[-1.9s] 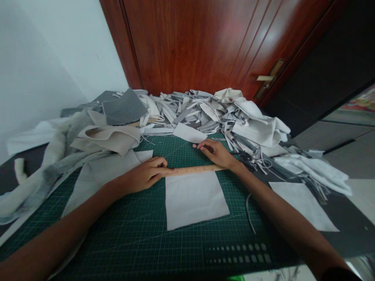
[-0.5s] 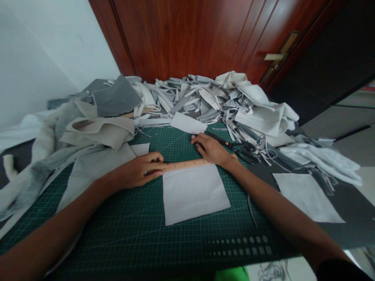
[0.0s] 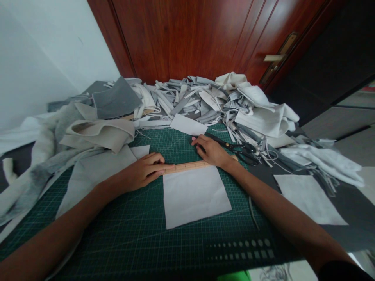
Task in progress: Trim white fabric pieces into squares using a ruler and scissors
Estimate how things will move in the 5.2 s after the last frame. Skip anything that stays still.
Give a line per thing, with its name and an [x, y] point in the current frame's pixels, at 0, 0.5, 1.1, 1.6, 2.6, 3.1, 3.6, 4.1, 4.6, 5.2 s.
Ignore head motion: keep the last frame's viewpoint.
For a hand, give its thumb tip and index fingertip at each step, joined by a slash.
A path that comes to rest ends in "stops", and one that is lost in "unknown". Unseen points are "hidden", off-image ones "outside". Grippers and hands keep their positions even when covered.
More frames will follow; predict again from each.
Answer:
small pink tailor's chalk: [193, 139] [193, 139] [196, 143] [170, 169] [164, 175] [165, 174] [170, 173] [178, 172] [193, 169] [207, 167]
left hand: [163, 170]/[176, 167] [163, 170]/[177, 169] [167, 169]/[175, 168] [169, 170]/[170, 173] [165, 168]/[162, 173] [166, 168]/[164, 173] [168, 169]/[168, 173] stops
right hand: [198, 146]/[190, 146] [195, 144]/[190, 140] [195, 145]/[195, 145] [171, 170]/[170, 170] [165, 176]/[166, 177] [169, 175]/[168, 177] [175, 174]/[173, 176] [181, 172]/[180, 175] [195, 170]/[196, 172] [209, 167]/[210, 169]

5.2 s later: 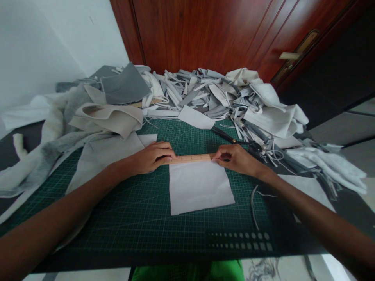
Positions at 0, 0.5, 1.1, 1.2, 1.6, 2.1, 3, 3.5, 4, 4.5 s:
small pink tailor's chalk: [213, 160] [223, 159] [175, 162] [170, 164] [165, 165] [169, 165] [198, 162] [220, 161] [225, 158] [192, 120]
left hand: [173, 158]/[175, 162] [173, 158]/[175, 162] [174, 159]/[173, 163] [173, 159]/[171, 164] [170, 158]/[170, 163] [169, 157]/[168, 163] [173, 157]/[177, 161] [174, 158]/[177, 162] [174, 160]/[179, 158] [171, 152]/[173, 149]
right hand: [215, 160]/[215, 162] [225, 161]/[225, 161] [181, 162]/[176, 164] [177, 164]/[173, 164] [172, 166]/[171, 168] [172, 166]/[170, 167] [201, 163]/[198, 164] [223, 162]/[218, 163] [227, 156]/[223, 156] [221, 145]/[217, 141]

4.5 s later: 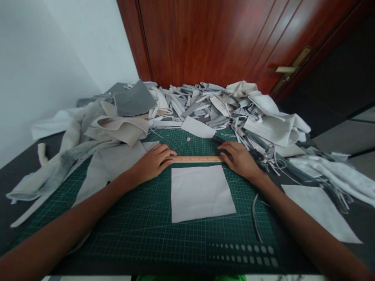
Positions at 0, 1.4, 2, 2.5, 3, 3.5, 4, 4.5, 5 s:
wooden ruler: [198, 159] [190, 150] stops
white fabric square: [200, 191] [189, 195] [189, 197] [186, 204] [187, 206] [187, 209] stops
black tailor scissors: [230, 146] [249, 151] [244, 162] [240, 177] [241, 182] [241, 186] [239, 185] stops
left hand: [174, 161]/[176, 157] [176, 183]/[179, 172] [203, 170]/[201, 172] [202, 174]/[200, 177] [207, 178]/[202, 180] [208, 181]/[202, 182] [208, 183]/[205, 184] stops
right hand: [222, 154]/[218, 150] [255, 159]/[260, 153] [252, 169]/[247, 162] [253, 183]/[250, 177] [254, 187]/[253, 183] [254, 192]/[255, 189] stops

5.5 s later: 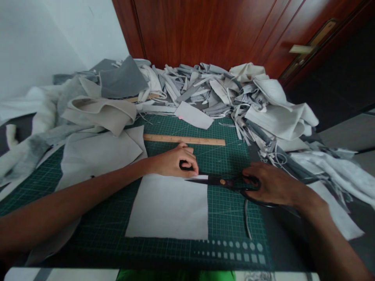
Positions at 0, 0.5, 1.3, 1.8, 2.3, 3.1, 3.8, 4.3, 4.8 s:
left hand: [200, 177]/[195, 178] [199, 177]/[195, 178] [199, 177]/[195, 178] [199, 176]/[194, 177] [198, 175]/[194, 177] [198, 175]/[194, 176] [194, 175]/[192, 177] [190, 176]/[185, 177] [191, 174]/[187, 176]

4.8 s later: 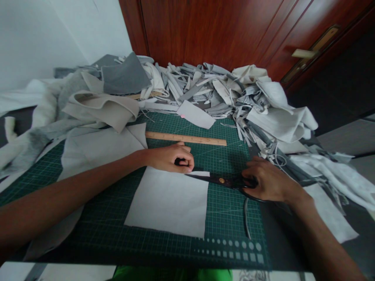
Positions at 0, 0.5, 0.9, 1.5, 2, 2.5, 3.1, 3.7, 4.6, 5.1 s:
black tailor scissors: [226, 181] [222, 180] [219, 181] [216, 181] [217, 181] [216, 180] [217, 180] [216, 181] [207, 179] [208, 179]
right hand: [243, 187]/[252, 188] [238, 187]/[246, 187] [235, 188]/[242, 187] [231, 188]/[239, 186] [229, 188]/[240, 186] [229, 188]/[240, 186] [229, 188]/[240, 186] [230, 186]/[241, 186] [222, 186]/[230, 185] [223, 186]/[230, 184]

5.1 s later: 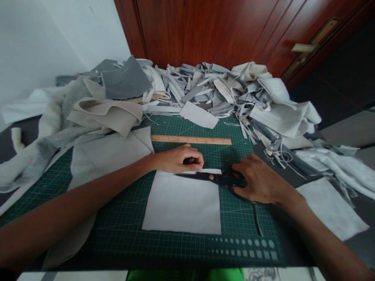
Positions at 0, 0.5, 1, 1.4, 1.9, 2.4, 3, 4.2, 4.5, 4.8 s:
left hand: [203, 170]/[199, 172] [204, 171]/[201, 173] [203, 172]/[201, 173] [204, 171]/[201, 173] [204, 171]/[201, 173] [203, 173]/[200, 175] [203, 175]/[201, 177] [193, 175]/[188, 178] [192, 175]/[185, 176] [191, 175]/[183, 174]

